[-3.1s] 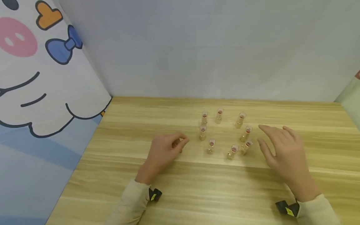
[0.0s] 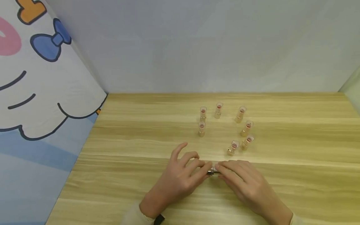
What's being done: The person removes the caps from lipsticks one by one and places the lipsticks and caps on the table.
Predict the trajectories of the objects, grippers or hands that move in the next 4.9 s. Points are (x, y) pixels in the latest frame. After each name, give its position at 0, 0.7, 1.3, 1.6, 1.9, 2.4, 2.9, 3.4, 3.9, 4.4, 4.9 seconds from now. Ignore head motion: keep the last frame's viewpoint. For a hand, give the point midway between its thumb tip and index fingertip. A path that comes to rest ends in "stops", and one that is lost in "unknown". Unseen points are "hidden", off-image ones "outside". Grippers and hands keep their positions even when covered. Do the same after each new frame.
gold lipstick tube: (210, 172) (209, 172) (206, 163) (198, 161) (193, 163) stops
clear lipstick cap: (217, 171) (217, 171) (223, 165) (229, 162) (229, 162) (229, 161) (235, 163) (239, 166) (242, 169) (245, 171) (245, 171)
left hand: (207, 165) (205, 166) (197, 159) (194, 160) (191, 162) (190, 164) (187, 157) (189, 134) (196, 129) stops
right hand: (214, 169) (214, 168) (221, 164) (224, 161) unknown

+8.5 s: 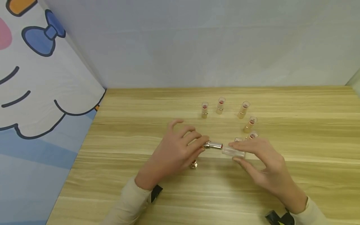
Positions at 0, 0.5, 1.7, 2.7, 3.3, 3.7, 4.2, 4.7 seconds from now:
gold lipstick tube: (212, 145) (210, 142) (210, 142) (191, 138) (176, 155) (177, 160) (176, 162) (173, 164)
clear lipstick cap: (233, 152) (245, 147) hidden (263, 161) stops
left hand: (202, 141) (200, 137) (200, 138) (185, 137) (175, 154) (175, 158) (176, 162) (174, 166)
right hand: (228, 152) (238, 146) (253, 158) (254, 154) (255, 137) (249, 135) (246, 136) (245, 140)

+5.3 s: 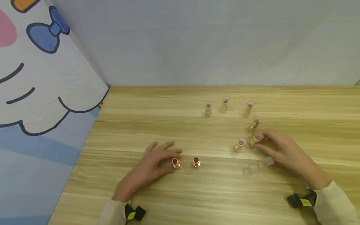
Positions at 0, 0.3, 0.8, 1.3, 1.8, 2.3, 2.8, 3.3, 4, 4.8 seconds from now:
gold lipstick tube: (255, 140) (255, 141) (260, 138) (249, 145) (241, 153) (232, 158) stops
clear lipstick cap: (258, 137) (258, 137) (263, 136) (248, 144) (235, 151) (226, 158) (225, 157) (224, 157) (222, 156) (221, 157)
left hand: (177, 162) (172, 154) (169, 136) (196, 139) (219, 149) (223, 156) (223, 155) (224, 158) (221, 156) (220, 158)
right hand: (248, 142) (248, 142) (252, 139) (242, 144) (233, 151) (226, 157) stops

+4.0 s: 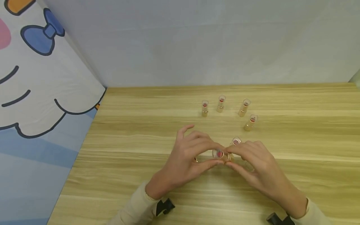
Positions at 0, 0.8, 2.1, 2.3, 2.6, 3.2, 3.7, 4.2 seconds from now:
gold lipstick tube: (226, 156) (226, 157) (237, 151) (246, 147) (263, 140) (278, 141) (283, 145) (276, 152)
clear lipstick cap: (218, 154) (217, 156) (195, 141) (188, 137) (172, 134) (168, 143) (168, 145) (168, 146)
left hand: (218, 155) (217, 156) (193, 138) (190, 138) (173, 135) (169, 144) (169, 146) (169, 147)
right hand: (221, 156) (221, 157) (237, 155) (245, 149) (257, 141) (272, 144) (274, 148) (269, 152)

